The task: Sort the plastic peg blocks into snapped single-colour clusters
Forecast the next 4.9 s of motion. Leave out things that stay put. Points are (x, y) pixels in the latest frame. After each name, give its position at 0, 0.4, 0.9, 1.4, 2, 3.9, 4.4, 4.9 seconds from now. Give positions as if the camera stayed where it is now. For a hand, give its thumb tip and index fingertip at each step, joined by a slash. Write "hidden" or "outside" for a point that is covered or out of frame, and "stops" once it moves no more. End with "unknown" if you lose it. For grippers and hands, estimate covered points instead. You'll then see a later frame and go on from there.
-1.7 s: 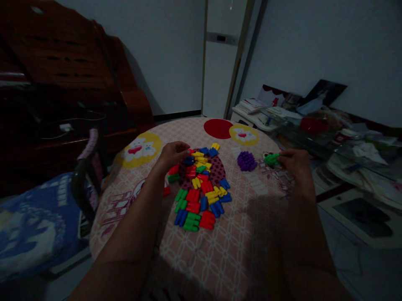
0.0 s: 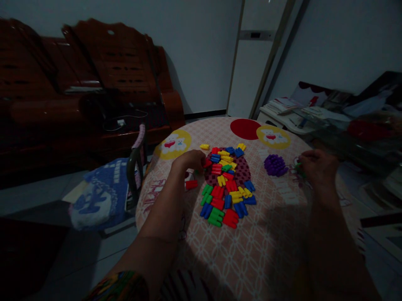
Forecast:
green peg block: (211, 171) (218, 170) (254, 160) (318, 171) (316, 171) hidden hidden hidden
green peg block: (226, 168) (226, 168) (226, 168) (226, 168) (226, 168) (314, 177) (310, 178) (315, 171)
left hand: (201, 174)/(204, 168) (220, 167)/(221, 162) (243, 162)/(242, 156) (215, 150)/(211, 148) (213, 153)/(209, 151) (226, 153)/(226, 150) (224, 152)/(225, 150) (220, 151)/(220, 149)
right hand: (299, 157)/(300, 156) (268, 159)/(266, 160) (255, 161)/(258, 163) (325, 173)/(325, 174) (324, 175)/(322, 171) (324, 174)/(323, 175) (320, 178)/(314, 178) (324, 174)/(318, 170)

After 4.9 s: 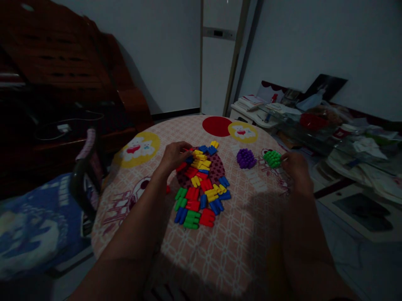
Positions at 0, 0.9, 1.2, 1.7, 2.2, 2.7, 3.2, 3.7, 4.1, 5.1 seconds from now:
green peg block: (181, 194) (181, 194) (182, 197) (213, 169) (227, 169) (231, 180) (234, 178) (291, 157) (282, 166) (279, 160)
green peg block: (181, 204) (181, 204) (196, 191) (217, 171) (220, 173) (222, 175) (222, 175) (219, 166) (210, 158) (215, 160)
blue peg block: (181, 216) (181, 216) (180, 217) (204, 168) (216, 169) (216, 169) (216, 169) hidden hidden hidden
left hand: (192, 152)/(192, 149) (178, 157)/(179, 155) (178, 157)/(179, 154) (178, 156)/(178, 154) (179, 157)/(179, 154) (178, 157)/(179, 154) (208, 163)/(213, 158) (217, 169)/(220, 168) (210, 162)/(211, 160) (214, 165)/(217, 159)
right hand: (284, 162)/(280, 159) (187, 207)/(180, 206) (183, 207)/(178, 207) (211, 175)/(206, 168) (229, 174)/(226, 171) (231, 174)/(227, 173) (233, 173)/(230, 172) (296, 154)/(297, 150) (285, 165)/(284, 162) (282, 152)/(279, 146)

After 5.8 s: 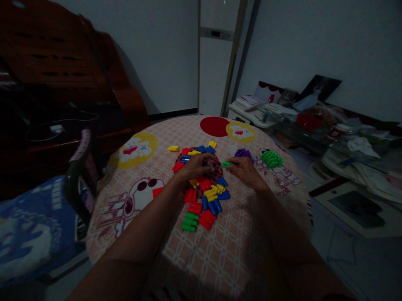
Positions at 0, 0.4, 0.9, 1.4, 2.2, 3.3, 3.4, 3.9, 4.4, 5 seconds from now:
green peg block: (226, 165) (285, 152) (279, 163) hidden hidden hidden hidden hidden hidden hidden
green three-peg block: (190, 222) (190, 222) (190, 222) (190, 222) (190, 222) (213, 169) (214, 167) (211, 163) (270, 148) (281, 165)
left hand: (215, 170)/(217, 162) (209, 165)/(211, 161) (210, 165)/(211, 161) (216, 166)/(215, 162) (197, 159)/(197, 157) (215, 165)/(216, 164) (215, 166)/(216, 163) (213, 158)/(209, 162) (204, 153)/(202, 154) (198, 151)/(198, 152)
right hand: (226, 166)/(225, 169) (283, 154)/(283, 154) (276, 168)/(279, 168) (270, 154)/(268, 156) (212, 202)/(212, 205) (212, 170)/(213, 157) (213, 167)/(215, 155) (215, 167)/(209, 164) (273, 148)/(273, 150) (289, 161)/(288, 166)

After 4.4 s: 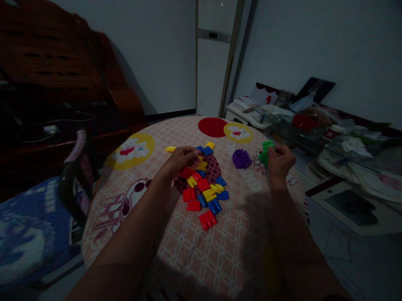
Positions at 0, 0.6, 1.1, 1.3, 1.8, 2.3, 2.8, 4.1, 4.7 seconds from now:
green three-peg block: (267, 149) (278, 165) stops
left hand: (201, 153)/(200, 155) (196, 152)/(196, 152) (195, 152)/(195, 153) (195, 152)/(195, 153) (192, 151)/(192, 152) (173, 152)/(173, 152) (176, 159)/(177, 157) (198, 178)/(201, 170) (207, 170)/(204, 162)
right hand: (270, 149)/(270, 150) (286, 161)/(285, 166) (286, 162)/(282, 165) (286, 162)/(281, 165) (284, 161)/(278, 165) (266, 153)/(261, 155) (216, 175)/(214, 177) (225, 173)/(221, 173) (224, 173)/(221, 174)

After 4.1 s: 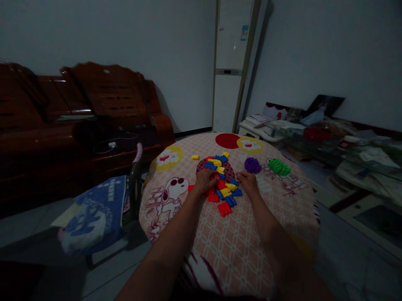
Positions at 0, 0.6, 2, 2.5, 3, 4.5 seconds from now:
yellow peg block: hidden hidden (254, 165) (254, 171) (254, 177) (254, 179)
yellow peg block: hidden hidden (229, 173) (224, 171) (226, 172) (259, 177)
left hand: (216, 178)/(218, 173) (223, 173)/(221, 167) (234, 176)/(233, 176) (227, 172)/(228, 168) (228, 173)/(230, 167) (234, 174)/(232, 172)
right hand: (238, 175)/(235, 176) (238, 175)/(235, 176) (250, 168)/(249, 170) unknown

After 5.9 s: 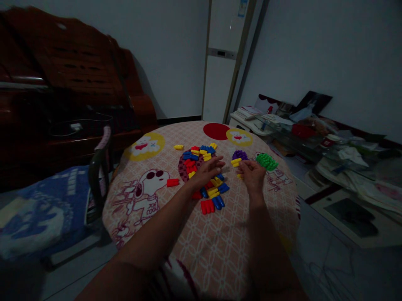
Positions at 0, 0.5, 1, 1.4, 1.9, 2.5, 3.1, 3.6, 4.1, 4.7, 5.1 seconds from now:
yellow peg block: (237, 162) (248, 173) stops
yellow peg block: (216, 181) (216, 181) (216, 178) (215, 176) (216, 170) (217, 168) (246, 173) (256, 170) (253, 176) stops
left hand: (222, 171)/(224, 158) (212, 164)/(214, 158) (220, 185)/(224, 181) (212, 175)/(218, 174) (216, 167)/(217, 163) (218, 164)/(215, 165) (214, 164)/(213, 164) (215, 165)/(213, 166) (216, 167)/(214, 167) (216, 166)/(214, 167) (207, 168)/(210, 167)
right hand: (240, 163)/(239, 165) (250, 170)/(249, 171) (254, 164)/(250, 168) (220, 175)/(217, 173) (220, 170)/(219, 169) (221, 170)/(220, 164) (248, 174)/(249, 175) (258, 169)/(259, 171) (257, 173)/(254, 177) (256, 171)/(252, 175) (261, 165)/(256, 168)

